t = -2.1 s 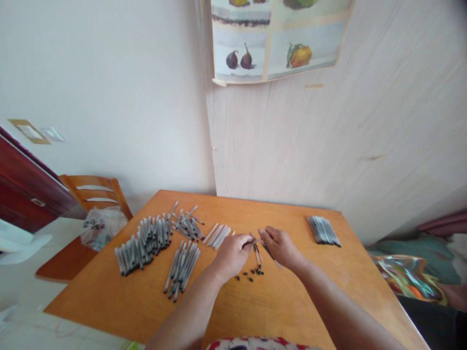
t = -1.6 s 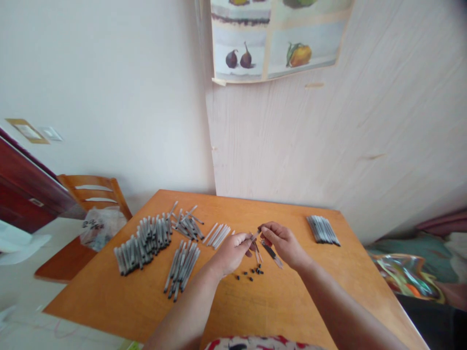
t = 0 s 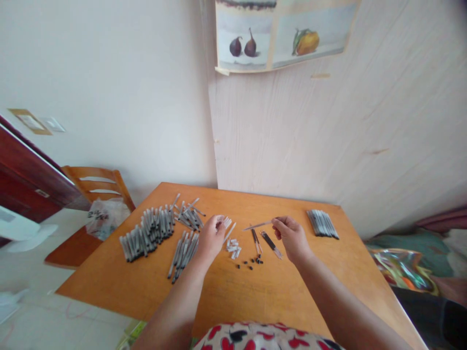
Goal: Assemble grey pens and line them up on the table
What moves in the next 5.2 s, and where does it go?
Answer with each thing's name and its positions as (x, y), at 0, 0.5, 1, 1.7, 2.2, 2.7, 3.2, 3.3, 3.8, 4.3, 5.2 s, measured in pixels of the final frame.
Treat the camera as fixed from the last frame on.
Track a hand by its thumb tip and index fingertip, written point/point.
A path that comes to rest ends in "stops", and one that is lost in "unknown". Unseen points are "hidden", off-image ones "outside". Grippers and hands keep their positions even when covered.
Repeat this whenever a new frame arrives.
grey pen with black end: (260, 225) (261, 227) (261, 227) (260, 227) (261, 224) (264, 215) (265, 212) (264, 213) (256, 214) (255, 214) (241, 223)
translucent pen cap: hidden hidden hidden hidden (232, 241) (235, 217) (234, 214) (232, 214) (231, 214) (234, 214) (228, 214)
left hand: (225, 224)/(225, 219) (225, 253)/(229, 251) (231, 253)/(232, 251) (231, 252)/(233, 250) (232, 243)/(232, 243) (237, 220)/(236, 215) (235, 217)/(235, 211) (233, 216)/(233, 211) (230, 214)/(227, 214) (232, 213)/(229, 213) (225, 207)/(224, 209)
right hand: (273, 219)/(275, 225) (273, 221)/(276, 227) (273, 221)/(276, 228) (272, 221)/(276, 228) (274, 220)/(277, 226) (283, 212)/(284, 218) (287, 209)/(289, 216) (287, 210)/(288, 216) (280, 214)/(280, 216) (277, 216)/(276, 218) (254, 236)/(251, 235)

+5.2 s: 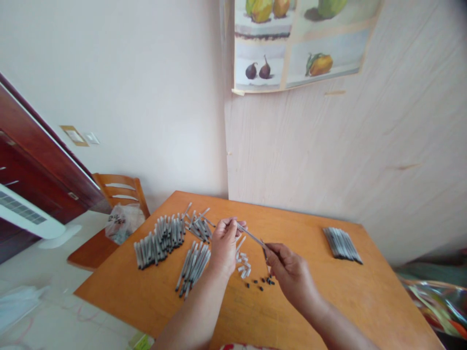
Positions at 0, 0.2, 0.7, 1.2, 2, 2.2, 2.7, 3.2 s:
grey pen with black end: (253, 238) (252, 239) (253, 239) (253, 236) (253, 234) (254, 236) (262, 240) (304, 242)
translucent pen cap: (239, 227) (239, 228) (240, 226) (240, 225) (239, 225) (241, 225) (249, 228) (293, 226)
left hand: (237, 220)/(236, 222) (236, 221)/(235, 222) (238, 221)/(238, 222) (237, 222)/(237, 220) (236, 221)/(232, 218) (239, 223)/(235, 219) (250, 228)/(244, 222) (242, 246)/(238, 241)
right hand: (267, 254)/(263, 252) (266, 258)/(262, 256) (267, 258)/(262, 256) (269, 253)/(264, 254) (271, 251)/(269, 250) (271, 253)/(269, 258) (281, 258)/(280, 269) (318, 260)/(313, 264)

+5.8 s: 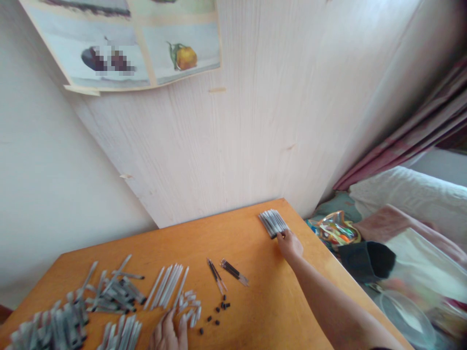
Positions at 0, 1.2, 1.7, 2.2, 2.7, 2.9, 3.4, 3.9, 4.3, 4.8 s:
left hand: (181, 320)/(173, 312) (181, 320)/(173, 313) (182, 320)/(175, 311) (182, 321)/(175, 313) (182, 323)/(176, 313) (182, 323)/(176, 313) (181, 321)/(175, 312) (176, 316)/(171, 309) (175, 306)/(172, 300) (179, 295)/(179, 294)
right hand: (279, 233)/(281, 238) (280, 238)/(279, 239) (279, 245)/(278, 244) (278, 252)/(277, 250) (272, 260)/(272, 258) (269, 263)/(269, 260) (260, 268)/(259, 268) (252, 265)/(255, 276) (251, 267)/(255, 278) (252, 269)/(256, 279)

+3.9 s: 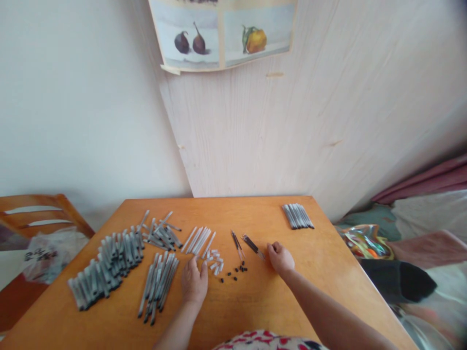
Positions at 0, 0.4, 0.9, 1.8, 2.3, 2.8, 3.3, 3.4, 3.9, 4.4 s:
left hand: (203, 263)/(199, 257) (203, 255)/(200, 251) (207, 249)/(206, 249) (208, 245)/(208, 245) (211, 245)/(215, 241) (215, 241)/(215, 242) (205, 236)/(207, 233) (205, 236)/(207, 234) (204, 239)/(205, 236) (202, 243)/(204, 242)
right hand: (269, 245)/(270, 254) (269, 245)/(270, 256) (269, 247)/(271, 257) (269, 248)/(271, 259) (268, 247)/(270, 257) (268, 247)/(270, 257) (269, 249)/(271, 258) (269, 248)/(271, 258) (269, 250)/(271, 256) (261, 255)/(263, 258)

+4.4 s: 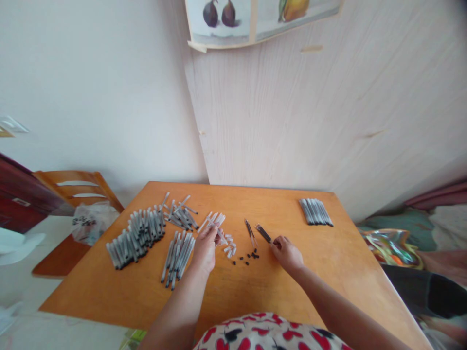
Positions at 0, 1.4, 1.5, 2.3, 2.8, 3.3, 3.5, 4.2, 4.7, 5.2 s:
translucent grey pen barrel: (221, 234) (221, 240) (223, 242) (231, 237) (233, 234) (233, 235) (233, 236) (235, 236) (235, 235) (239, 239)
black ink refill: (250, 233) (249, 232) (248, 231) (244, 231) (253, 216) (254, 218) (256, 218) (251, 224) (242, 230) (240, 235)
left hand: (219, 226)/(219, 226) (220, 230)/(220, 231) (224, 233)/(225, 234) (230, 232)/(233, 232) (237, 235)/(238, 233) (239, 237)/(240, 235) (237, 238)/(240, 238) (242, 238)/(245, 235) (244, 234)/(246, 237) (246, 236)/(247, 237)
right hand: (273, 245)/(275, 247) (254, 240)/(256, 247) (254, 242)/(255, 248) (245, 243)/(245, 243) (274, 212)/(274, 212) (273, 211)/(274, 210) (271, 211)/(275, 208) (265, 212)/(270, 213) (252, 224)/(252, 225) (251, 225)/(249, 223)

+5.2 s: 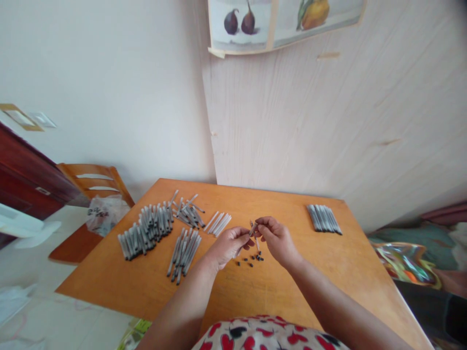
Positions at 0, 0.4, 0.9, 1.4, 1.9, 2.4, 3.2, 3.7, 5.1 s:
translucent grey pen barrel: (245, 239) (241, 237) (240, 235) (240, 235) (240, 235) (249, 233) (253, 233) stops
small black end plug: hidden hidden (262, 258) (262, 258) (263, 243) (259, 233) (267, 221) stops
left hand: (253, 236)/(253, 238) (247, 235)/(247, 236) (243, 231)/(244, 232) (242, 232)/(243, 232) (244, 231)/(245, 232) (253, 231)/(256, 230) (257, 234)/(258, 234) (257, 235)/(258, 236) (257, 237)/(258, 239)
right hand: (259, 226)/(257, 224) (264, 240)/(263, 242) (267, 263)/(264, 261) (266, 262)/(264, 261) (263, 245)/(266, 248) (259, 235)/(264, 238) (270, 221)/(270, 221) (267, 224)/(268, 223) (267, 224)/(266, 229)

